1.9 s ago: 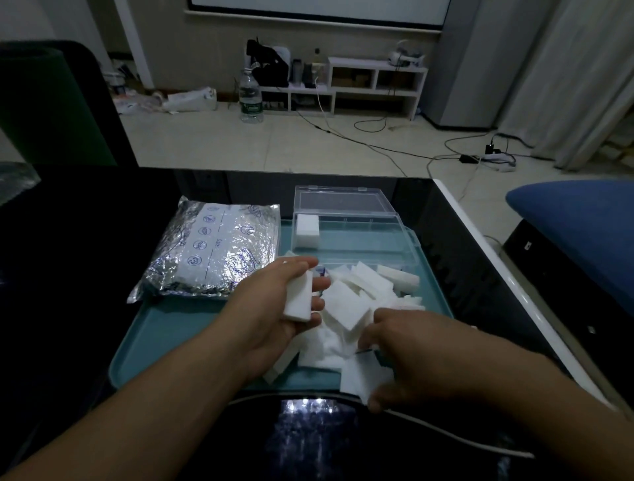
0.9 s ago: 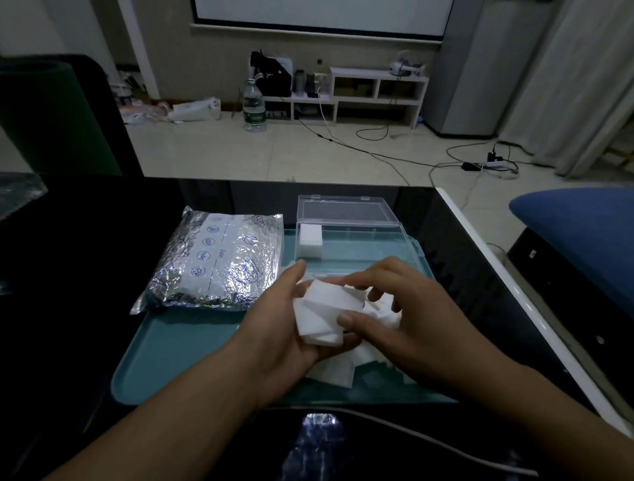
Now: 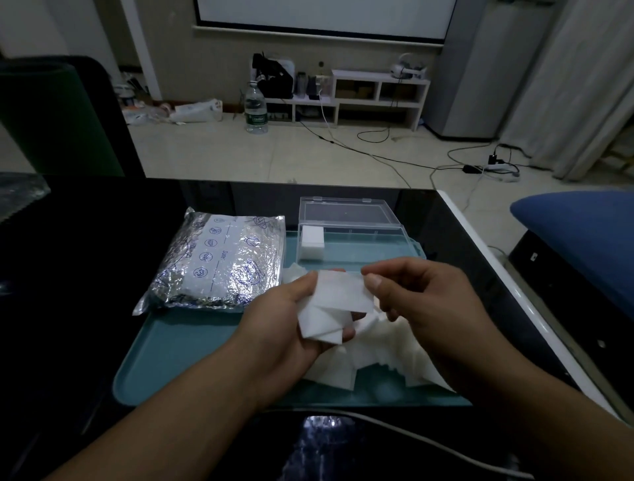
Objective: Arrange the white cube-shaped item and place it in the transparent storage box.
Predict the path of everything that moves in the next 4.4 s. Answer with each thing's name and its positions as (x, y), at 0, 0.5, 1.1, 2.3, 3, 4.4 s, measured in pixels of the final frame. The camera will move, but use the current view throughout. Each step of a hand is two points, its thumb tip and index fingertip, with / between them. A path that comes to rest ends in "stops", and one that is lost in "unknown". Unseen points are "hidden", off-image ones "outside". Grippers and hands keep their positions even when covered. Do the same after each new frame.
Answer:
stack of white cotton pads: (320, 323) (326, 328) (329, 334) (322, 323) (331, 315) (329, 317)
white cotton pad: (344, 292) (328, 317) (341, 304) (351, 294) (334, 313) hidden
left hand: (316, 271)/(345, 275) (314, 274)/(349, 283) (313, 266)/(360, 287) (315, 275)/(350, 283) (313, 265)/(355, 276) (324, 282)/(356, 283)
right hand: (367, 281)/(361, 274) (352, 286)/(351, 268) (334, 301)/(322, 294) (366, 277)/(358, 261) (317, 350)/(323, 253) (487, 381)/(464, 325)

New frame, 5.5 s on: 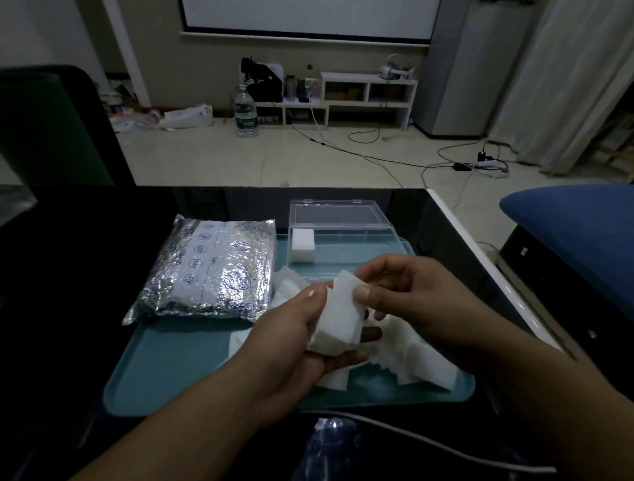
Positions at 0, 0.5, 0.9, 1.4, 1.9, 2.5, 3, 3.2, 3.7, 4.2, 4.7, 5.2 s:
stack of white cotton pads: (327, 333) (324, 332) (327, 326) (320, 322) (322, 320) (316, 330) (299, 315) (293, 312) (293, 301) (288, 301) (318, 318) (313, 307)
white cotton pad: (342, 308) (342, 306) (331, 322) hidden hidden hidden hidden hidden hidden hidden hidden hidden
white cotton pad: hidden hidden hidden hidden hidden hidden (345, 317) (345, 317) (363, 276) (358, 306) (322, 310) hidden
left hand: (323, 283)/(356, 283) (325, 278)/(355, 282) (325, 283)/(351, 288) (314, 285)/(341, 280) (345, 316)/(365, 289) (341, 328)/(351, 309) (288, 260)/(322, 286) (282, 261)/(320, 283) (285, 255)/(316, 266) (276, 255)/(307, 266) (309, 265)/(343, 277) (300, 267)/(336, 277)
right hand: (358, 293)/(351, 287) (362, 290)/(352, 296) (340, 288)/(343, 292) (314, 356)/(311, 266) (305, 357)/(310, 254) (305, 365)/(291, 269) (359, 292)/(358, 267) (350, 300)/(348, 266) (369, 254)/(368, 244) (359, 281)/(359, 280) (331, 275)/(335, 282) (310, 337)/(310, 255)

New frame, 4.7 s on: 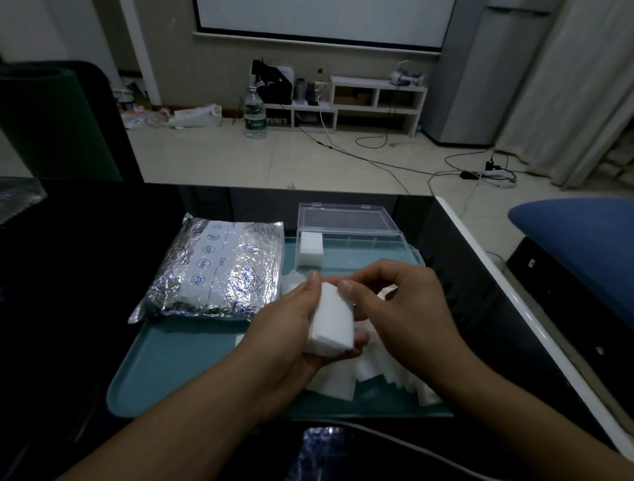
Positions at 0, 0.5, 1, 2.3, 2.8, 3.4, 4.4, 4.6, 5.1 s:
stack of white cotton pads: (328, 325) (324, 314) (329, 314) (334, 316) (326, 323) (302, 317) (321, 320) stops
white cotton pad: hidden hidden hidden hidden hidden (360, 327) (344, 312) (336, 307) (327, 312)
left hand: (321, 271)/(355, 285) (311, 273)/(347, 283) (320, 272)/(358, 282) (354, 339)/(376, 311) (346, 311)/(357, 284) (316, 282)/(323, 285) (318, 279)/(346, 279) (309, 275)/(338, 277) (308, 273)/(337, 275)
right hand: (343, 282)/(346, 289) (321, 345)/(324, 260) (321, 351)/(325, 252) (321, 357)/(325, 247) (312, 362)/(320, 251) (356, 317)/(351, 279) (349, 283)/(346, 286) (344, 291)/(342, 263) (313, 351)/(313, 300)

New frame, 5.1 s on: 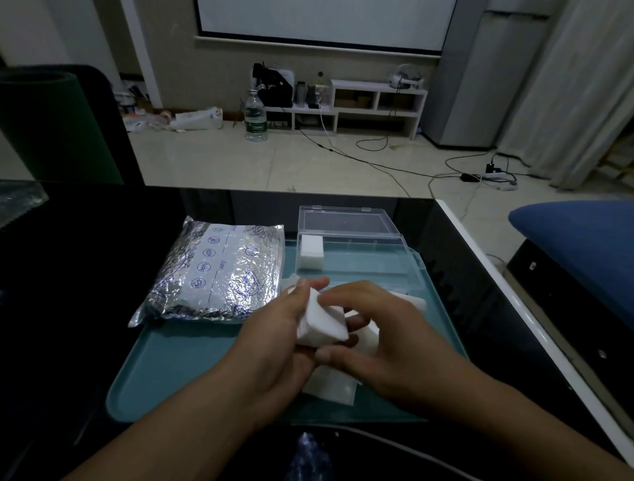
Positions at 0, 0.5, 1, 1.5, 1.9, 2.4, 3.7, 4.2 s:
stack of white cotton pads: (321, 319) (324, 322) (329, 321) (332, 323) (332, 323) (332, 327) (298, 308) (306, 311)
white cotton pad: hidden hidden hidden hidden hidden hidden (339, 310) (353, 292)
left hand: (308, 276)/(337, 279) (314, 278)/(343, 291) (330, 291)/(354, 287) (334, 285)/(361, 287) (334, 292)/(362, 290) (354, 340)/(367, 299) (288, 262)/(318, 274) (299, 265)/(328, 275)
right hand: (313, 355)/(314, 304) (326, 357)/(321, 272) (327, 357)/(329, 257) (331, 361)/(329, 259) (330, 359)/(328, 257) (321, 368)/(318, 265) (340, 311)/(325, 284) (366, 282)/(358, 273)

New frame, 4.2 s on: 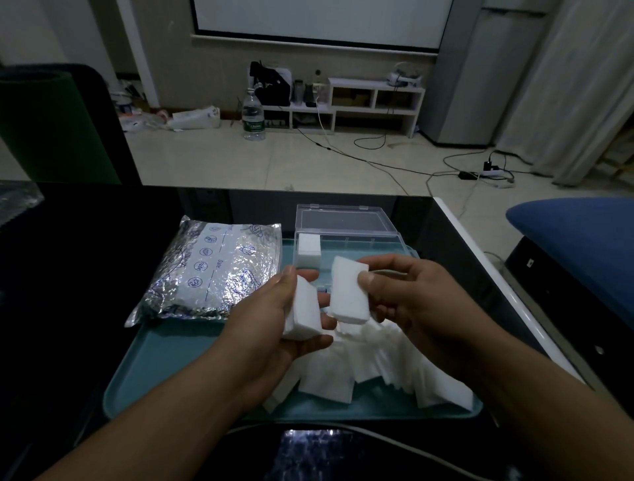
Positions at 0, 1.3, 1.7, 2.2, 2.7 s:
stack of white cotton pads: (303, 309) (318, 320) stops
white cotton pad: (350, 290) (327, 312) hidden hidden hidden
left hand: (295, 264)/(324, 273) (315, 275)/(344, 280) (311, 273)/(337, 281) (320, 277)/(348, 282) (336, 281)/(356, 281)
right hand: (362, 280)/(354, 271) (336, 294)/(336, 290) (315, 350)/(312, 257) (319, 356)/(317, 254) (313, 355)/(314, 253)

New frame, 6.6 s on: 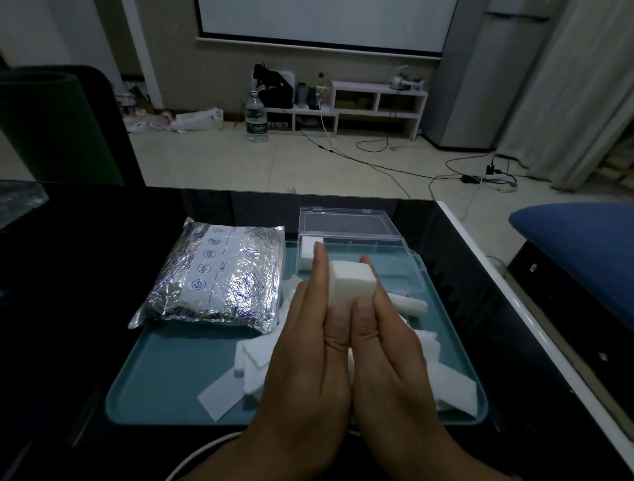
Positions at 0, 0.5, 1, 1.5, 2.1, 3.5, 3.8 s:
stack of white cotton pads: hidden (341, 282) (342, 263) (336, 239) (338, 253) stops

